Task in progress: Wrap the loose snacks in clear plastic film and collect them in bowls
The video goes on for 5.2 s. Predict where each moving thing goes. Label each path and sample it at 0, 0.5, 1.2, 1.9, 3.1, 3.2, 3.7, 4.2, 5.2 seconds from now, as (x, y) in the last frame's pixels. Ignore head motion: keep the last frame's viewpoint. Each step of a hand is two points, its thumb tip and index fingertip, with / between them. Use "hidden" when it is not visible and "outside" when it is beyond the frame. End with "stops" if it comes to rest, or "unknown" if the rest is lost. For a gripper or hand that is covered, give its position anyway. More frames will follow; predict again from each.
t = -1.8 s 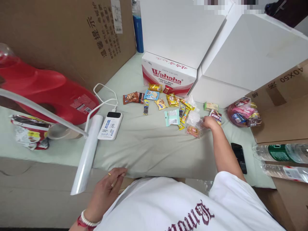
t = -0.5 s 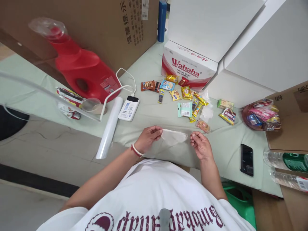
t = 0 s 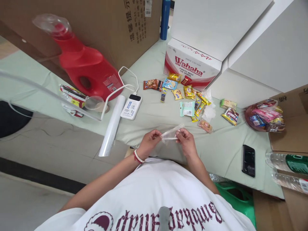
clear plastic film sheet: (170, 135) (171, 135) (178, 130) (167, 139) (163, 134) (163, 135) (170, 131) (170, 129) (170, 127)
left hand: (163, 137)/(161, 137) (163, 126)/(160, 126) (175, 120)/(169, 119) (154, 132)/(153, 127) (147, 141)/(145, 146) (146, 140)/(146, 142) (167, 157)/(166, 144) (163, 139)/(163, 143) (164, 149)/(171, 145)
right hand: (175, 131)/(177, 133) (186, 133)/(187, 133) (187, 143)/(185, 143) (182, 128)/(183, 131) (178, 121)/(179, 121) stops

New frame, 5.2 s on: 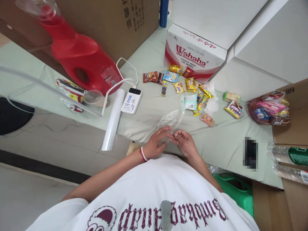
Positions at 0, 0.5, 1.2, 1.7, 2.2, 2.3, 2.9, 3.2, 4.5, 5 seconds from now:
clear plastic film sheet: (171, 121) (172, 121) (171, 121) (171, 122) (172, 123) (172, 123) (167, 127) (169, 127) (178, 128) (175, 128)
left hand: (166, 142)/(172, 139) (169, 140)/(170, 133) (167, 138)/(168, 134) (166, 134)/(168, 135) (167, 131)/(167, 132) (166, 129)/(165, 131) (158, 123)/(155, 126) (158, 125)/(156, 128) (159, 123)/(160, 123) (158, 130)/(160, 126)
right hand: (174, 133)/(176, 135) (174, 136)/(176, 131) (176, 138)/(178, 135) (177, 136)/(177, 138) (174, 136)/(174, 137) (176, 135)/(176, 137) (186, 139)/(189, 130) (178, 119)/(179, 118) (233, 120)/(232, 122) (270, 110)/(259, 108)

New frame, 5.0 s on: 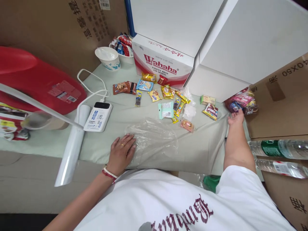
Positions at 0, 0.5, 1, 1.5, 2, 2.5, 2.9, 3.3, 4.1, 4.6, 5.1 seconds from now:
clear plastic film sheet: (154, 140) (154, 140) (144, 144) (131, 152) (131, 152) (131, 152) (131, 152) (131, 152) (131, 152) (131, 152) (135, 152)
mint green snack packet: (166, 110) (166, 110) (166, 110) (166, 110) (169, 104) (139, 139) stops
orange-pink snack packet: (187, 125) (187, 125) (187, 125) (187, 125) (187, 125) (187, 125) (187, 125) (187, 125) (186, 127) (146, 135) (143, 135)
small pale yellow snack packet: (154, 96) (154, 96) (154, 96) (154, 96) (154, 96) (153, 96) (148, 102) (150, 107) stops
left hand: (134, 146)/(137, 140) (136, 144)/(140, 138) (142, 135)/(145, 125) (137, 130)/(139, 122) (140, 133)/(142, 123) (138, 132)/(142, 123) (138, 132)/(142, 123) (138, 132)/(142, 123) (139, 132)/(142, 122) (136, 132)/(138, 121) (126, 159)/(130, 155)
right hand: (241, 109)/(233, 108) (179, 116)/(181, 113) (157, 120)/(157, 115) (180, 110)/(180, 114) (179, 104)/(177, 103) (152, 103)/(157, 101) (150, 107)/(151, 100) (179, 107)/(182, 106) (184, 130)/(186, 124) (148, 138)/(148, 130) (162, 165)/(160, 159)

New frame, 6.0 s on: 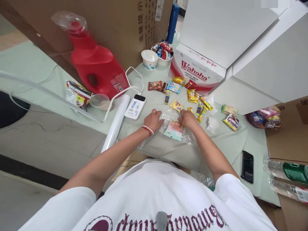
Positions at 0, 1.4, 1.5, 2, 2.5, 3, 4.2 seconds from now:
clear plastic film sheet: (176, 128) (177, 132) (178, 133) (170, 128) (175, 128) (218, 134) (230, 130)
mint green snack packet: (174, 132) (178, 135) (179, 136) (171, 131) (175, 128) (218, 134) (230, 130)
orange-pink snack packet: (176, 126) hidden hidden (169, 125) hidden hidden hidden
clear plastic film sheet: (213, 124) (213, 124) (213, 124) (213, 124) (213, 124) hidden (186, 128)
left hand: (163, 119)/(161, 115) (175, 132)/(177, 131) (175, 133)/(178, 131) (170, 134)/(174, 131) (173, 128)/(173, 126) (170, 144)/(175, 137) (180, 129)/(176, 127)
right hand: (181, 118)/(181, 113) (187, 138)/(188, 135) (188, 139)/(187, 138) (175, 126)/(175, 129) (180, 128)/(177, 128) (219, 139)/(221, 137) (189, 132)/(189, 133)

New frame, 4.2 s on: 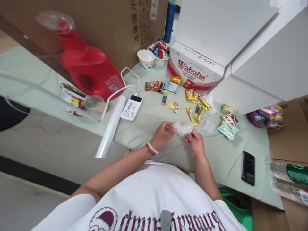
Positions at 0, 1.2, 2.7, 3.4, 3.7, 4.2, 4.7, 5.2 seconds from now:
clear plastic film sheet: (183, 129) (175, 136) (183, 139) (176, 138) (174, 137) (175, 132) (164, 135) (164, 135)
left hand: (176, 131)/(172, 128) (170, 135)/(165, 129) (184, 137)/(180, 139) (160, 113)/(154, 116) (164, 127)/(159, 132) (153, 121)/(152, 118) (152, 137)/(156, 127) (158, 135)/(163, 128)
right hand: (186, 133)/(186, 134) (182, 133)/(183, 136) (190, 141)/(186, 137) (192, 131)/(193, 133) (187, 128)/(188, 130) (199, 122)/(199, 119) (201, 145)/(197, 142) (187, 97)/(192, 95)

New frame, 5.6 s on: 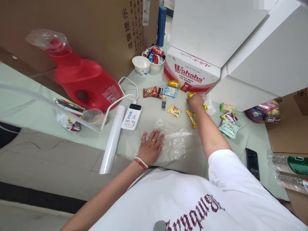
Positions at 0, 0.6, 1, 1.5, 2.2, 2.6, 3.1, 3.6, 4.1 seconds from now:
clear plastic film sheet: (169, 142) (169, 142) (169, 142) (169, 142) (169, 142) (169, 142) (163, 134) (161, 130) (161, 130)
golden yellow snack packet: (191, 96) (164, 141) (160, 146) (160, 146) (160, 146) (160, 146) (160, 146) (160, 147) (157, 147)
red and white snack packet: hidden (182, 107) (183, 107) (183, 116) (162, 137) (165, 133) (165, 133) (165, 132) (164, 140)
left hand: (161, 144)/(165, 135) (163, 145)/(162, 131) (155, 143)/(156, 131) (155, 143)/(156, 131) (154, 142)/(152, 129) (148, 162)/(152, 154) (146, 135)/(148, 137) (150, 131)/(148, 135) (146, 132)/(146, 128)
right hand: (188, 99)/(192, 99) (170, 143)/(169, 133) (179, 117)/(182, 112) (183, 119)/(184, 114) (167, 143)/(165, 133) (177, 161)/(174, 154) (182, 139)/(180, 141) (164, 135)/(163, 127) (161, 136)/(159, 138)

